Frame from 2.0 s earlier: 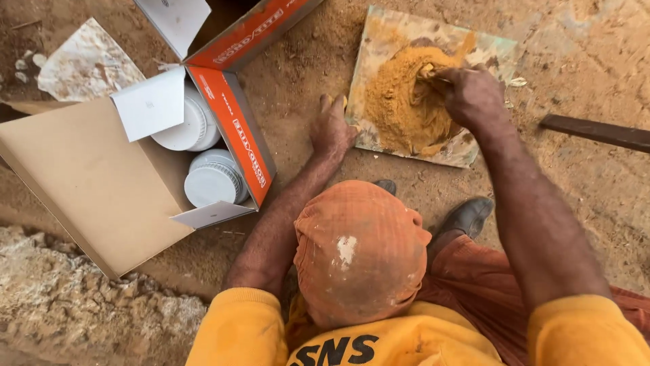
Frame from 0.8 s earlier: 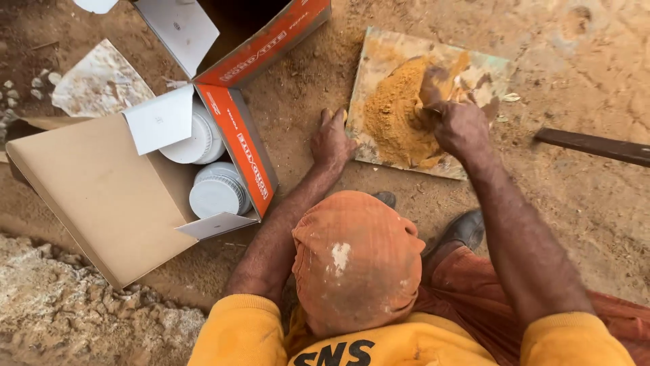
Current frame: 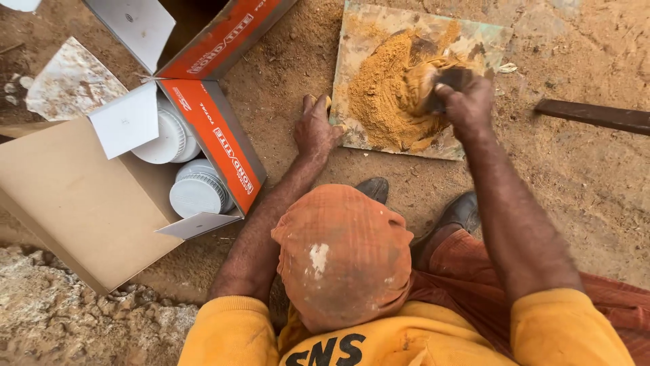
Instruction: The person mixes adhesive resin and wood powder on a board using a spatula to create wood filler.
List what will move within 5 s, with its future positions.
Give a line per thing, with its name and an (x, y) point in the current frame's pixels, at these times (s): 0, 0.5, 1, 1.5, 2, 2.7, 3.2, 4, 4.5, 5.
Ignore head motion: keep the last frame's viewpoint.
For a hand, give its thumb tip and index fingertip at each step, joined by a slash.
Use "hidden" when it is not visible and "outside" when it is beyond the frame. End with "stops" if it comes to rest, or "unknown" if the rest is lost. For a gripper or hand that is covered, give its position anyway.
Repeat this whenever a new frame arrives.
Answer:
metal spatula: (439, 87) (430, 156) (422, 146) (449, 107) (459, 97) (449, 151) (410, 133) (408, 140) (445, 110) (410, 145)
right hand: (447, 87)/(451, 70) (443, 160)/(444, 156) (421, 148)/(440, 141) (450, 109)/(457, 92) (461, 108)/(462, 98) (455, 139)/(456, 137) (417, 129)/(412, 125) (410, 135)/(406, 129) (438, 124)/(447, 104) (411, 150)/(406, 147)

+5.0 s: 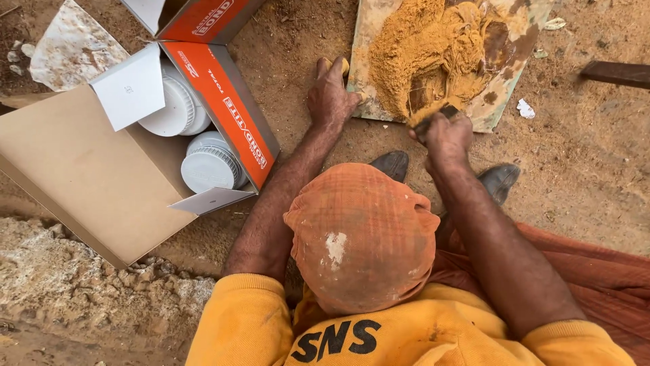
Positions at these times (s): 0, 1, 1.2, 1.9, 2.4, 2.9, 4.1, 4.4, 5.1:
metal spatula: (434, 116) (448, 43) (445, 64) outside (428, 57) (461, 52) (440, 69) (450, 31) (456, 66)
right hand: (435, 122)/(429, 118) (446, 50)/(448, 45) (446, 63)/(437, 60) outside (429, 76)/(426, 60) (468, 47)/(474, 38) (451, 70)/(440, 59) (453, 28)/(444, 36) (469, 73)/(454, 66)

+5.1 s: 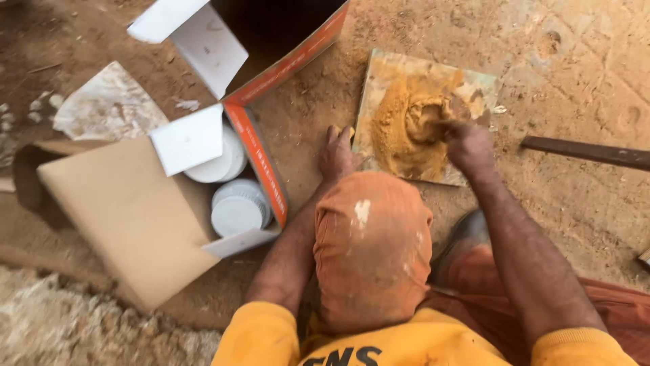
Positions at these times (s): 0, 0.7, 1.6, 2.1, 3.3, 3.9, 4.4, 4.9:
metal spatula: (439, 126) (417, 164) (433, 117) (435, 109) (404, 116) (379, 119) (403, 132) (380, 155)
right hand: (450, 131)/(437, 126) (418, 164)/(423, 158) (428, 137)/(435, 136) (438, 118)/(431, 109) (414, 120)/(407, 124) (400, 140)/(383, 145) (413, 139)/(409, 133) (391, 162)/(389, 157)

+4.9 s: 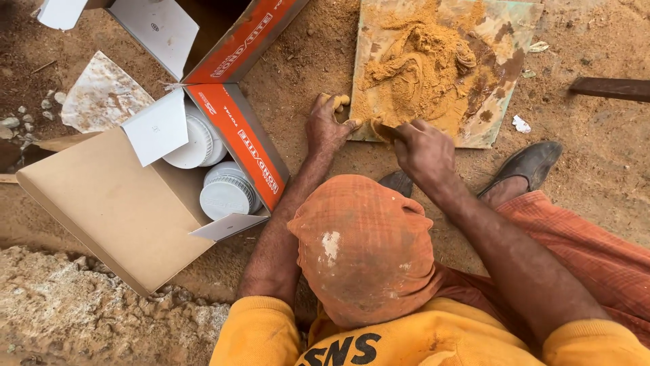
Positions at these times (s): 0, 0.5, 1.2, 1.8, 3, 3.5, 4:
metal spatula: (387, 130) (428, 93) (461, 107) (431, 95) (438, 47) (431, 93) (458, 73)
right hand: (400, 137)/(398, 131) (445, 92)/(446, 96) (456, 111)/(465, 112) (419, 107)/(429, 77) (441, 65)/(436, 50) (429, 96)/(430, 83) (469, 79)/(473, 70)

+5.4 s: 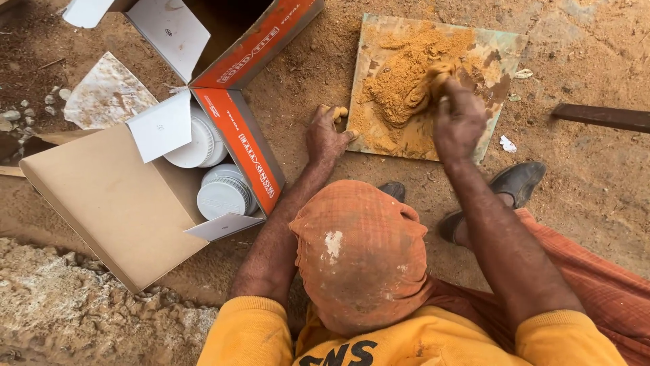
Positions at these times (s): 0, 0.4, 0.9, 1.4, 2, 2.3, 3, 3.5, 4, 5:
metal spatula: (439, 87) (440, 89) (432, 84) (427, 77) (442, 109) (421, 82) (407, 99) (418, 83) (464, 126) (427, 100)
left hand: (357, 136)/(346, 116) (356, 134)/(344, 111) (356, 136)/(346, 116) (354, 134)/(344, 113) (354, 132)/(341, 110) (354, 137)/(344, 116) (355, 135)/(346, 114) (356, 129)/(339, 103) (357, 134)/(347, 113) (358, 138)/(348, 117)
right hand: (448, 100)/(454, 82) (438, 100)/(458, 97) (440, 98)/(435, 89) (431, 80)/(428, 78) (445, 126)/(434, 110) (422, 61)/(413, 64) (409, 105)/(402, 107) (421, 91)/(418, 86) (470, 124)/(476, 118) (434, 97)/(425, 89)

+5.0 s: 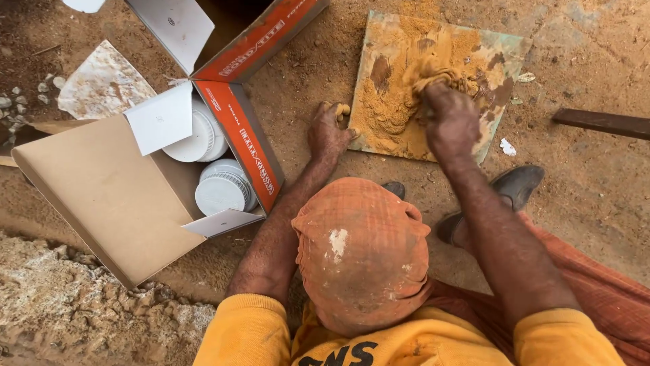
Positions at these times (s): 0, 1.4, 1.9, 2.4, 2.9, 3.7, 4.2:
metal spatula: (429, 99) (429, 95) (426, 106) (505, 117) (492, 112) (450, 108) (432, 93)
right hand: (436, 96)/(427, 88) (417, 100)/(426, 93) (426, 119)/(418, 108) (510, 114)/(520, 108) (484, 103)/(494, 102) (451, 104)/(460, 94) (429, 98)/(427, 85)

